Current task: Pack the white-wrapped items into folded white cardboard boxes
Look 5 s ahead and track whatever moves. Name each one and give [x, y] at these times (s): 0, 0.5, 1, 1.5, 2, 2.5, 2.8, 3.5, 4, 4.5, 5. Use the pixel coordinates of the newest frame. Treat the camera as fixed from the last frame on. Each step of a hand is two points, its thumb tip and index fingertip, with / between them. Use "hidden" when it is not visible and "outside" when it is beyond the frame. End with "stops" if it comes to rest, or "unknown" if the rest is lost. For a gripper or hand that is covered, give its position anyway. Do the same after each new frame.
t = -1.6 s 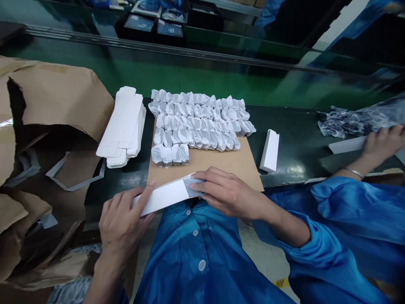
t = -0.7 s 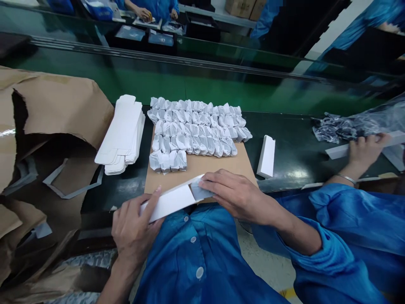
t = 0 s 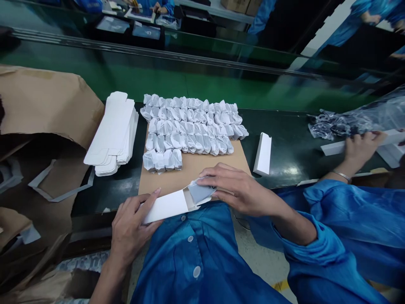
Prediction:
white cardboard box: [168, 205] [167, 202] [176, 206] [174, 199] [176, 206] [205, 178] [271, 150] [262, 153] stops
white cardboard box: [110, 130] [110, 130] [110, 130] [110, 130] [110, 130] [110, 130] [113, 128] [176, 174] [202, 194] [201, 197] [165, 185]
left hand: [159, 209]/[159, 189] [157, 207]/[154, 185] [164, 209]/[159, 190] [162, 204]/[159, 190] [171, 207]/[170, 188] [194, 194]/[185, 168] [115, 137]/[92, 128] [175, 197]/[169, 181] [169, 198]/[171, 187] [168, 194]/[169, 192] [191, 191]/[134, 168]
right hand: [213, 194]/[196, 184] [214, 207]/[202, 196] [216, 200]/[201, 195] [208, 205]/[199, 179] [204, 193]/[199, 189] [234, 171]/[230, 166] [278, 122]/[277, 130] [185, 174]/[180, 155] [196, 207]/[186, 179] [202, 197]/[191, 183] [188, 211]/[190, 183]

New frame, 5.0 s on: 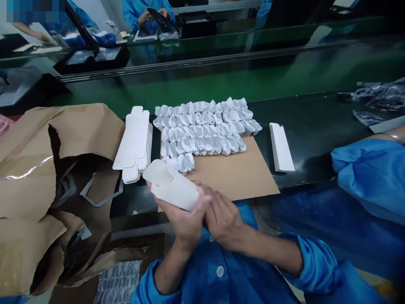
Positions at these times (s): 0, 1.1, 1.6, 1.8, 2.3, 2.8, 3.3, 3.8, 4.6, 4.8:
white cardboard box: [177, 190] [193, 212] [195, 228] [195, 230] [170, 219] [170, 203] [161, 197] [167, 195] [173, 204] [176, 203]
small white-wrapped item: [190, 162] [190, 162] [190, 162] [190, 162] [190, 162] [189, 163] [201, 178] [212, 175] [202, 194] [204, 194]
left hand: [202, 194]/[150, 177] [205, 206]/[172, 177] [204, 218]/[192, 195] [201, 218]/[191, 196] [172, 202]/[143, 190] [173, 212]/[174, 194] [162, 208]/[150, 189] [167, 205]/[155, 184] [168, 205]/[170, 188] [174, 206]/[174, 186]
right hand: [202, 214]/[201, 186] [192, 192]/[192, 188] [198, 216]/[194, 208] [196, 219]/[190, 207] [182, 229]/[181, 187] [194, 171]/[183, 168] [204, 180]/[202, 175] [213, 176]/[212, 167] [211, 199]/[202, 193] [212, 194]/[195, 187]

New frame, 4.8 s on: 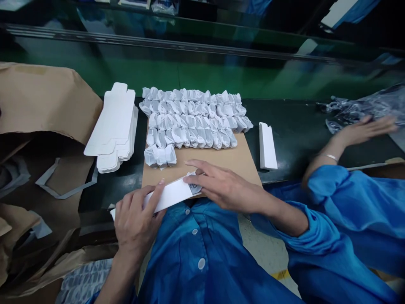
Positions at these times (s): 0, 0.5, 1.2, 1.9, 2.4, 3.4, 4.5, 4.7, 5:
white cardboard box: [165, 196] [179, 185] [265, 138] stops
white cardboard box: [111, 121] [111, 121] [108, 111] [175, 190] [184, 198] [159, 186] [175, 200] [178, 203] [179, 208]
left hand: [161, 198]/[162, 177] [182, 189]/[178, 169] [114, 121]/[91, 123] [140, 186]/[139, 178] [152, 206]/[157, 190] [179, 180]/[138, 153] [186, 194]/[157, 164] [186, 196]/[166, 166] [189, 202]/[172, 173]
right hand: [205, 188]/[187, 180] [198, 175]/[192, 163] [271, 113]/[264, 112] [190, 195]/[175, 168] [188, 211]/[175, 183] [172, 214]/[175, 170] [176, 183]/[171, 175] [181, 183]/[174, 181] [180, 199]/[175, 187]

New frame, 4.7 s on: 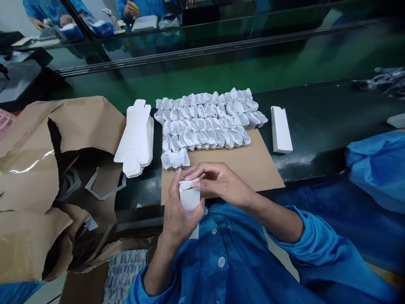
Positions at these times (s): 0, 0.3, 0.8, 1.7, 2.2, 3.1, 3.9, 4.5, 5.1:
white cardboard box: [190, 203] [192, 208] [185, 215] [173, 182] [176, 182] [182, 197] [246, 166] [301, 139] [301, 139]
white cardboard box: [133, 133] [133, 133] [133, 133] [133, 133] [133, 133] [133, 133] [137, 133] [190, 158] [209, 205]
small white-wrapped item: [184, 158] [184, 158] [184, 158] [202, 157] [200, 157] [207, 183] hidden hidden hidden
left hand: [200, 196]/[178, 169] [203, 202]/[184, 175] [197, 210]/[181, 184] [156, 183]/[139, 179] [176, 189]/[175, 172] [182, 203]/[177, 192] [138, 140]/[121, 132] [184, 186]/[176, 173] [181, 209]/[183, 203]
right hand: [192, 184]/[185, 182] [192, 199]/[187, 187] [184, 210]/[175, 201] [214, 160]/[214, 158] [203, 161]/[204, 155] [211, 188]/[203, 183] unknown

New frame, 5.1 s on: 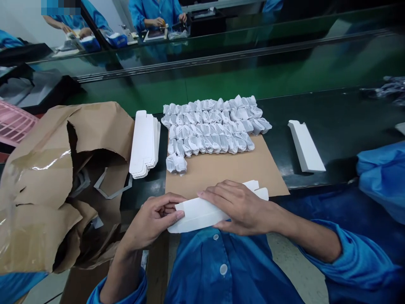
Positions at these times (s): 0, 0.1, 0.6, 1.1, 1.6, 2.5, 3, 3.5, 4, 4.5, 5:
white cardboard box: [212, 209] [212, 208] [203, 202] [181, 191] [195, 208] [195, 223] [163, 206] [167, 184] [178, 180] [183, 197] [187, 203]
small white-wrapped item: [181, 165] [181, 165] [181, 165] [181, 165] [181, 165] [181, 165] [180, 164] [212, 162] [221, 167] [217, 174] [215, 187]
left hand: [184, 211]/[186, 206] [184, 212]/[186, 206] [172, 200]/[172, 198] [199, 189]/[172, 168] [205, 203]/[194, 188] [204, 208]/[192, 187] [135, 194]/[135, 187] [146, 187]/[140, 190] [191, 195]/[188, 173] [193, 197]/[193, 182] [196, 203]/[196, 186]
right hand: [213, 225]/[199, 195] [214, 226]/[199, 195] [222, 196]/[212, 185] [195, 223]/[194, 182] [200, 168]/[201, 177] [194, 206]/[192, 200] [179, 173]/[181, 160] [238, 168]/[228, 164] [229, 165]/[222, 164] [221, 183]/[223, 167] [221, 194]/[210, 180]

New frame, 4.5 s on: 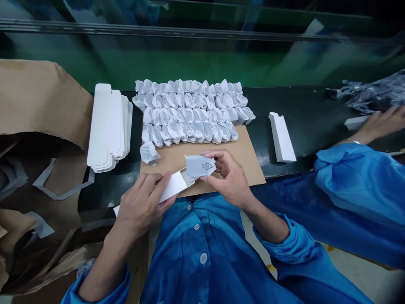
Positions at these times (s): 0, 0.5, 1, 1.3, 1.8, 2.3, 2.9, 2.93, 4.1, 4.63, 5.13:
white cardboard box: [161, 192] [166, 198] [192, 178] [277, 134] [269, 136] stops
white cardboard box: [106, 126] [106, 126] [106, 126] [108, 126] [126, 109] [189, 179] [193, 188] [190, 187] [183, 203] [179, 207] [185, 183]
small white-wrapped item: [200, 166] [198, 181] hidden hidden hidden hidden hidden hidden hidden hidden hidden
left hand: [173, 191]/[173, 175] [176, 198]/[177, 180] [191, 187]/[179, 164] [119, 135]/[93, 130] [153, 154]/[147, 150] [153, 175]/[151, 172] [159, 183]/[161, 181] [156, 182]/[158, 178] [194, 188]/[184, 174] [191, 189]/[172, 174] unknown
right hand: [204, 176]/[208, 158] [204, 188]/[193, 174] [209, 169]/[199, 159] [278, 117]/[267, 115] [211, 137]/[208, 116] [197, 192]/[189, 158] [209, 184]/[194, 171] [210, 182]/[197, 168] [184, 163]/[189, 165] [181, 177]/[180, 174] [178, 194]/[180, 181]

